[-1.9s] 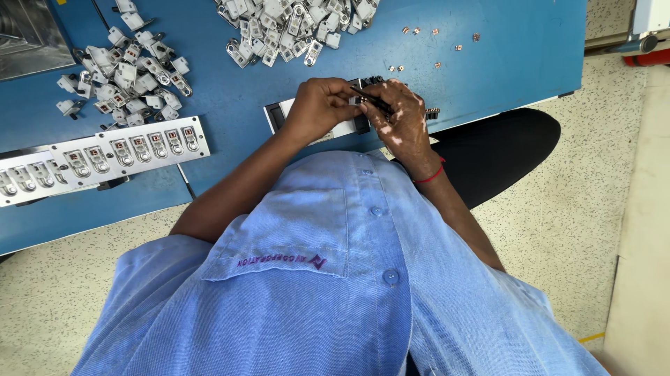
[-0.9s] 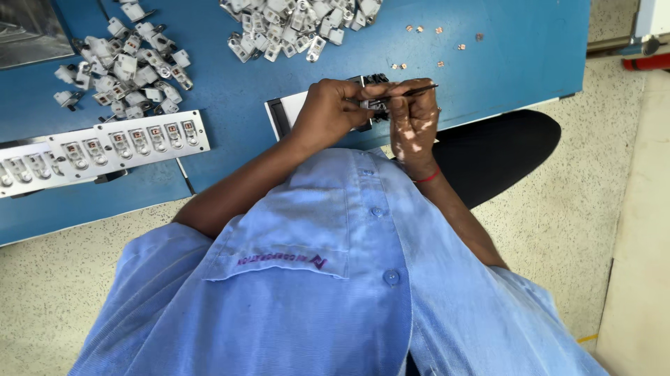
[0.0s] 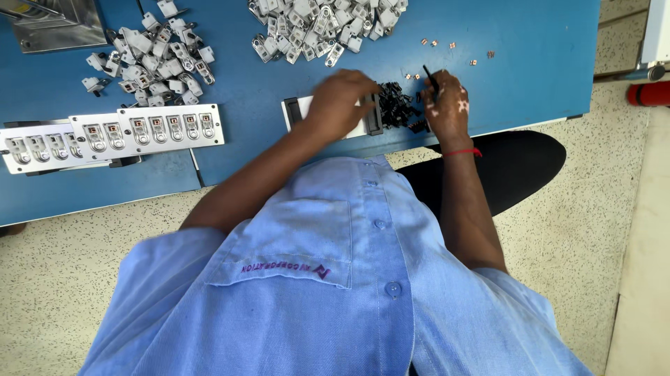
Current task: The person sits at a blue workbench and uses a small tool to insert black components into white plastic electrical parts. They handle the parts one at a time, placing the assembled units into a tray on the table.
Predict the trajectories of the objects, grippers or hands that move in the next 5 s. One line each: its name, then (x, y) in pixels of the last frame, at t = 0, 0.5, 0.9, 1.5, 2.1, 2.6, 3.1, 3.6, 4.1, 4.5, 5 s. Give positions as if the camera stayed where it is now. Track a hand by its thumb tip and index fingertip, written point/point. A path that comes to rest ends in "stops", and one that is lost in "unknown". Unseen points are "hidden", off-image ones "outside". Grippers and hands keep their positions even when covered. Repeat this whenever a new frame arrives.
black tweezers: (431, 80) (498, 83) (508, 62) (498, 77) (514, 80) (509, 85) (497, 99) (492, 126) (491, 124) (492, 120) (496, 109)
small black pin with copper contact: hidden hidden hidden hidden hidden (465, 89) (468, 98) (466, 121) (468, 121) (470, 128) hidden
left hand: (370, 105)/(374, 93) (439, 96)/(449, 95) (449, 91)/(460, 88) (440, 88)/(445, 83) (440, 111)/(450, 101) (462, 95)/(464, 87) (453, 102)/(452, 99) (459, 122)/(453, 118) (463, 119)/(457, 116) (461, 116)/(457, 106) (388, 77)/(373, 63)
right hand: (430, 89)/(431, 84) (489, 86)/(492, 83) (496, 73)/(506, 62) (486, 83)/(494, 77) (497, 89)/(497, 88) (493, 96)/(493, 91) (476, 104)/(476, 94) (477, 133)/(472, 118) (479, 131)/(474, 116) (482, 128)/(474, 116) (484, 119)/(483, 109)

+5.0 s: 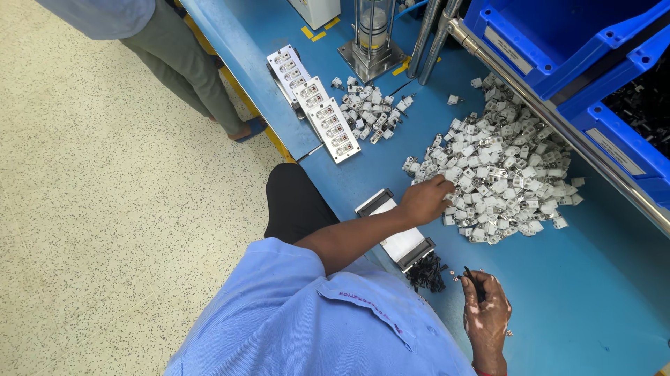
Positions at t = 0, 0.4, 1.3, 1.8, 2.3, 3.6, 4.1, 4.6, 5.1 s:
black tweezers: (475, 284) (474, 282) (485, 295) (488, 289) (509, 293) (566, 292) (561, 296) (538, 296) (544, 309)
white plastic electrical part: hidden hidden hidden hidden (443, 190) (506, 266) (512, 271) (468, 202) (402, 102)
small black pin with copper contact: hidden hidden (469, 291) (471, 283) (493, 283) hidden hidden hidden hidden
left hand: (448, 204)/(451, 189) (442, 194)/(441, 180) (425, 210)/(434, 201) (423, 209)/(436, 201) (439, 194)/(448, 181) (498, 269)/(510, 263) (505, 273)/(516, 268) (457, 201)/(467, 195) (462, 186)/(468, 178)
right hand: (465, 280)/(469, 276) (464, 279)/(468, 278) (477, 289)/(477, 288) (478, 283)/(478, 281) (501, 281)/(501, 282) (571, 294)/(570, 290) (556, 292)/(558, 290) (539, 295)/(532, 293) (541, 302)/(535, 304)

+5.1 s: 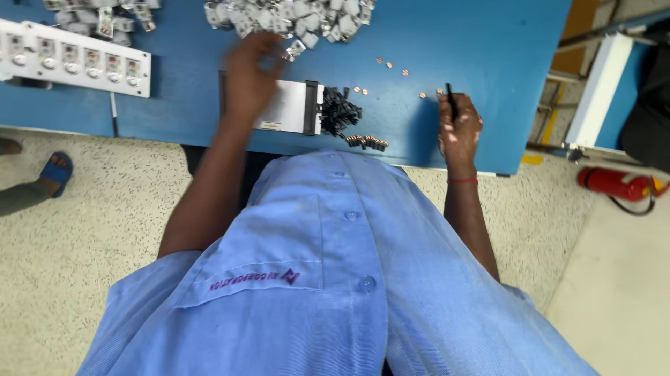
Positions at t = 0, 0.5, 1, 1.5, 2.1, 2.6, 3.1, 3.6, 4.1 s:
black tweezers: (451, 101) (437, 96) (405, 112) (405, 127) (398, 138) (390, 130) (396, 96) (414, 99) (426, 98)
white plastic electrical part: hidden hidden hidden hidden (307, 73) (366, 123) (357, 107) (361, 108) (351, 103)
small black pin with copper contact: hidden hidden (381, 105) (382, 122) hidden hidden hidden hidden hidden
left hand: (279, 59)/(273, 45) (358, 88)/(357, 82) (373, 106)/(379, 100) (376, 121)/(377, 116) (311, 86)/(303, 75) (369, 136)/(368, 122) (368, 119)/(367, 106) (372, 120)/(372, 108) (353, 111)/(352, 96)
right hand: (444, 98)/(442, 103) (423, 102)/(431, 103) (385, 109)/(394, 103) (380, 125)/(392, 116) (389, 139)/(395, 137) (377, 129)/(382, 124) (388, 103)/(388, 94) (415, 99)/(418, 94) (425, 97)/(426, 93)

